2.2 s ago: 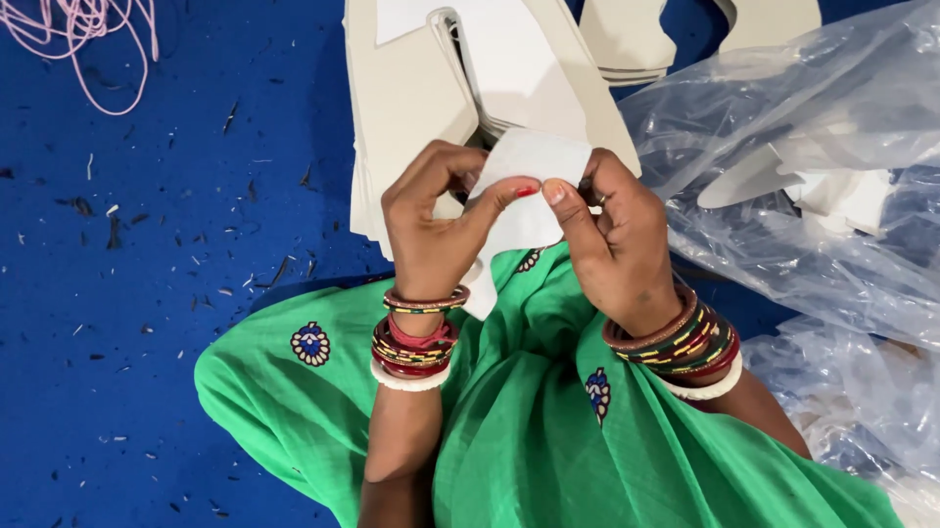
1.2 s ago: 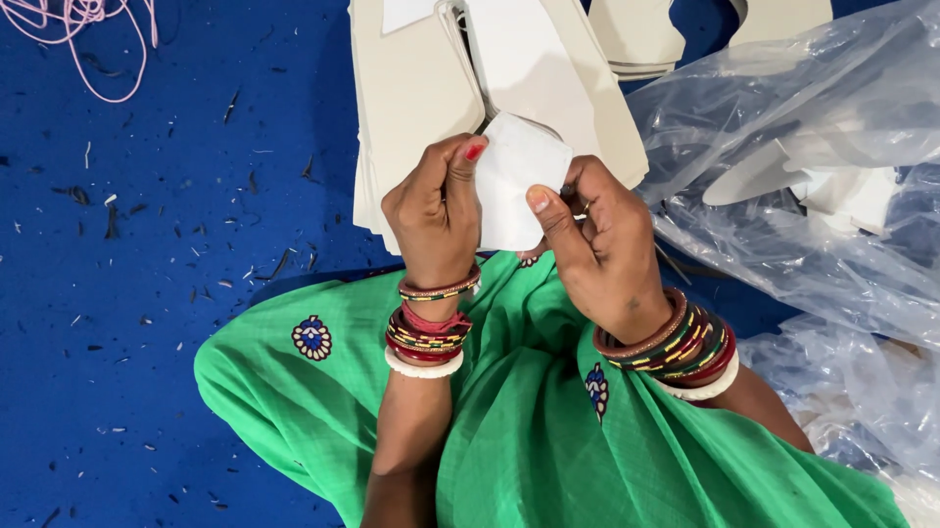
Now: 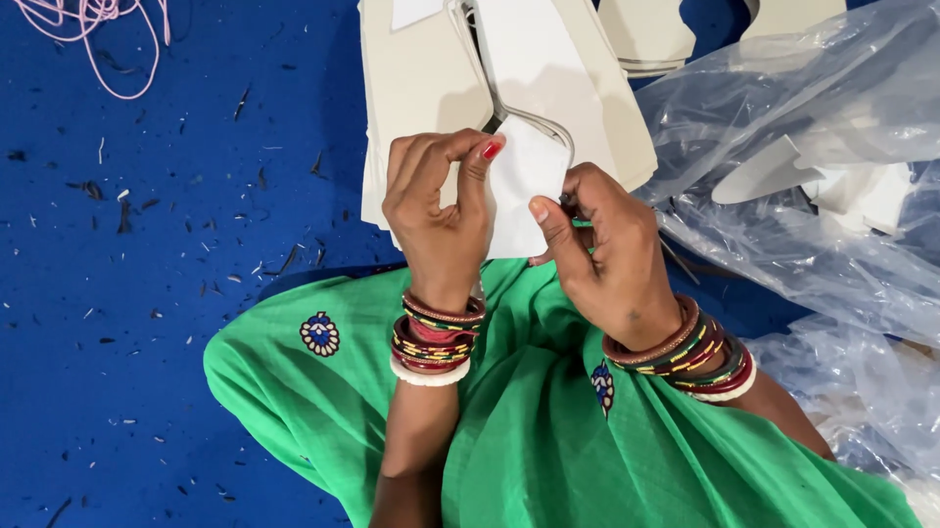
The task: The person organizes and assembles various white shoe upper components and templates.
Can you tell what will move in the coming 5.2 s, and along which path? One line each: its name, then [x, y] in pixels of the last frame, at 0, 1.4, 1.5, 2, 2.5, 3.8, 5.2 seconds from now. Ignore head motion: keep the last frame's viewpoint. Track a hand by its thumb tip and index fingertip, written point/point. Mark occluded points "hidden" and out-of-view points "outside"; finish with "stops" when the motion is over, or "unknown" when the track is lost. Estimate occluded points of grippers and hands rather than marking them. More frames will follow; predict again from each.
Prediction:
white shoe lining cutout: [517, 201] [522, 219] [517, 251] [523, 239] [547, 221] [576, 216] [512, 217]
left hand: [491, 140]/[488, 136] [495, 135]/[492, 140] [425, 121]/[426, 121] [530, 188]/[505, 138] [379, 133]/[380, 107] [611, 286]/[569, 126] [489, 160]/[490, 143]
right hand: [537, 203]/[546, 210] [542, 224]/[550, 224] [555, 228]/[560, 227] [559, 217]/[554, 213] [586, 208]/[576, 200] [612, 195]/[596, 163] [531, 163]/[523, 169]

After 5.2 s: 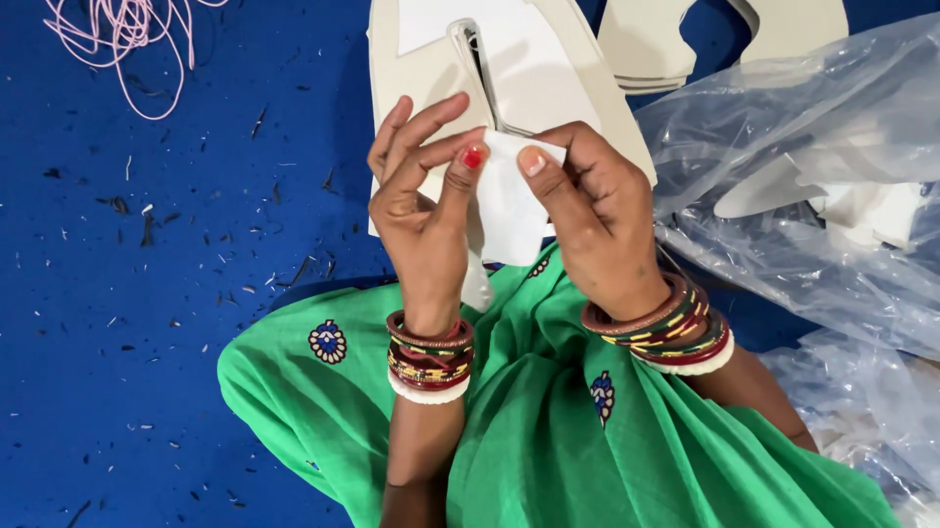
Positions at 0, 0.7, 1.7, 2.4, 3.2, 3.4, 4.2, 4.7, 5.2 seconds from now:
white shoe lining cutout: [510, 210] [514, 199] [515, 190] [527, 139] [571, 106] [575, 104] [513, 135] [488, 159] [506, 154]
left hand: [487, 154]/[487, 137] [484, 160]/[476, 128] [482, 123]/[489, 117] [429, 164]/[425, 131] [469, 184]/[449, 143] [476, 177]/[466, 152] [450, 156]/[436, 127] [447, 152]/[440, 140] [417, 162]/[392, 123]
right hand: [527, 156]/[520, 163] [537, 152]/[528, 146] [528, 139]/[527, 130] [612, 115]/[580, 77] [544, 149]/[658, 21] [530, 153]/[647, 30] [498, 186]/[537, 92] [491, 194]/[514, 112] [500, 188]/[527, 106]

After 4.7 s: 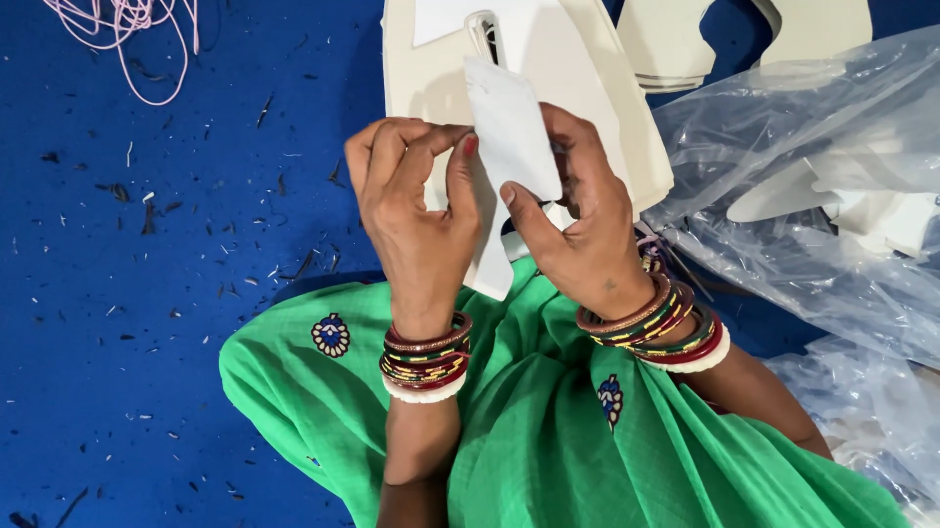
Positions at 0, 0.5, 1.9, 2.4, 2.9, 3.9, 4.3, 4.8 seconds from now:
white shoe lining cutout: [508, 154] [526, 151] [466, 151] [466, 152] [471, 151] [460, 146] [454, 149] [467, 158]
left hand: [466, 145]/[461, 132] [435, 155]/[411, 112] [433, 129]/[429, 94] [440, 134]/[435, 98] [443, 141]/[441, 101] [469, 238]/[456, 181] [472, 233]/[459, 207] [506, 337]/[473, 264]
right hand: [509, 190]/[538, 107] [519, 185]/[551, 101] [555, 57]/[556, 55] unknown

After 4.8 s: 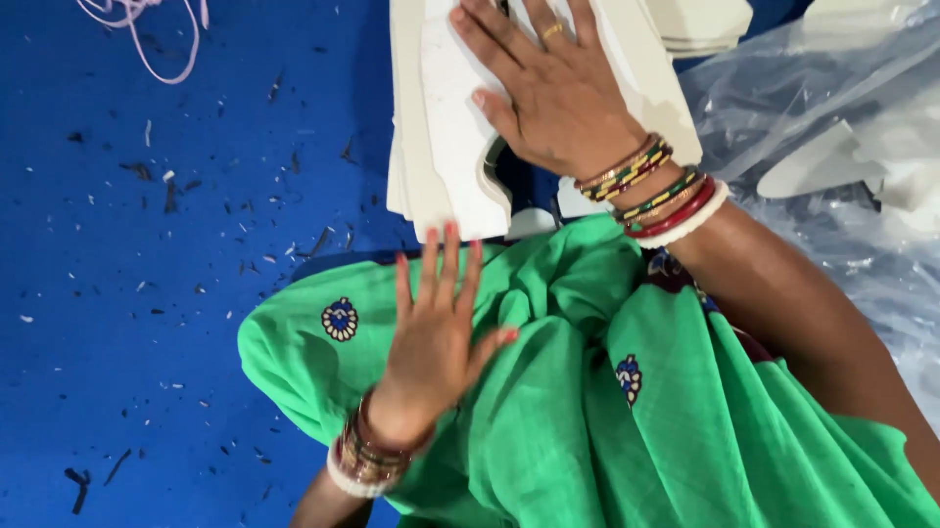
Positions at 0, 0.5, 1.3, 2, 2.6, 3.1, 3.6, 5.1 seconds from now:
left hand: [509, 322]/[472, 247] [328, 114]/[358, 12] [331, 211]/[346, 204] [386, 281]/[497, 230] [328, 277]/[472, 187] [388, 326]/[467, 168] [446, 236]/[432, 141] [510, 185]/[434, 115]
right hand: [476, 95]/[456, 13] [492, 71]/outside [548, 134]/[547, 98] [501, 220]/[505, 213] [484, 226]/[468, 198] [434, 315]/[424, 292] [462, 98]/[468, 94] [424, 68]/[427, 59]

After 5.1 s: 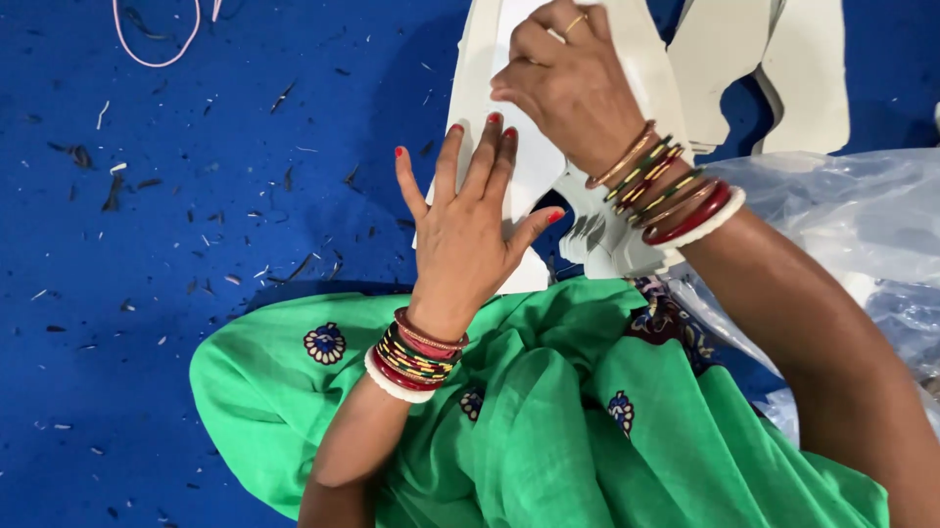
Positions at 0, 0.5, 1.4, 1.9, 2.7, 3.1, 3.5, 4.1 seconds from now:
right hand: [505, 89]/[511, 83] [538, 40]/[537, 27] [561, 22]/[560, 6] [538, 70]/[546, 54] [537, 68]/[542, 59] [533, 63]/[541, 57] [535, 67]/[540, 63] [547, 16]/[550, 17]

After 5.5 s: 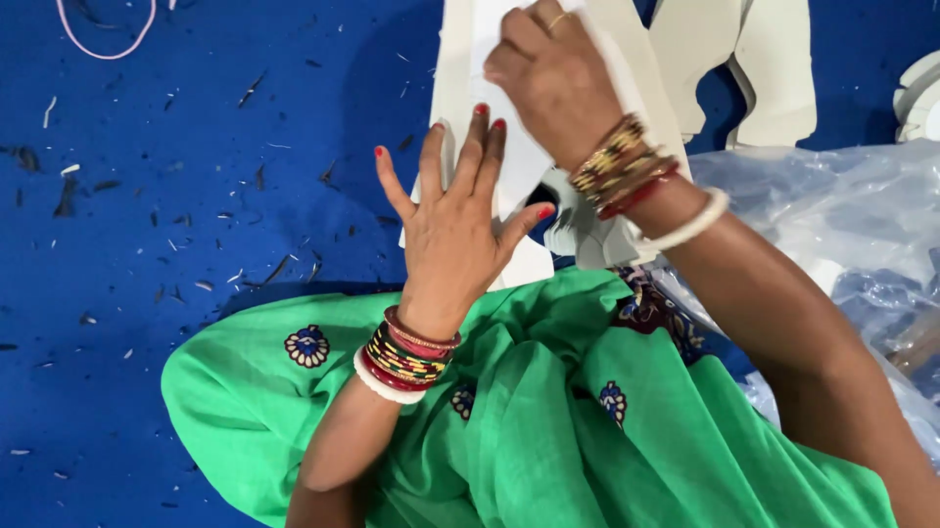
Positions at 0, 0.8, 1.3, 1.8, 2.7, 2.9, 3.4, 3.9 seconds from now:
right hand: [496, 44]/[505, 46] [509, 37]/[515, 30] [524, 37]/[529, 35] [547, 22]/[549, 20] [535, 63]/[533, 47] [539, 42]/[544, 37] [535, 48]/[544, 40] [533, 60]/[536, 56]

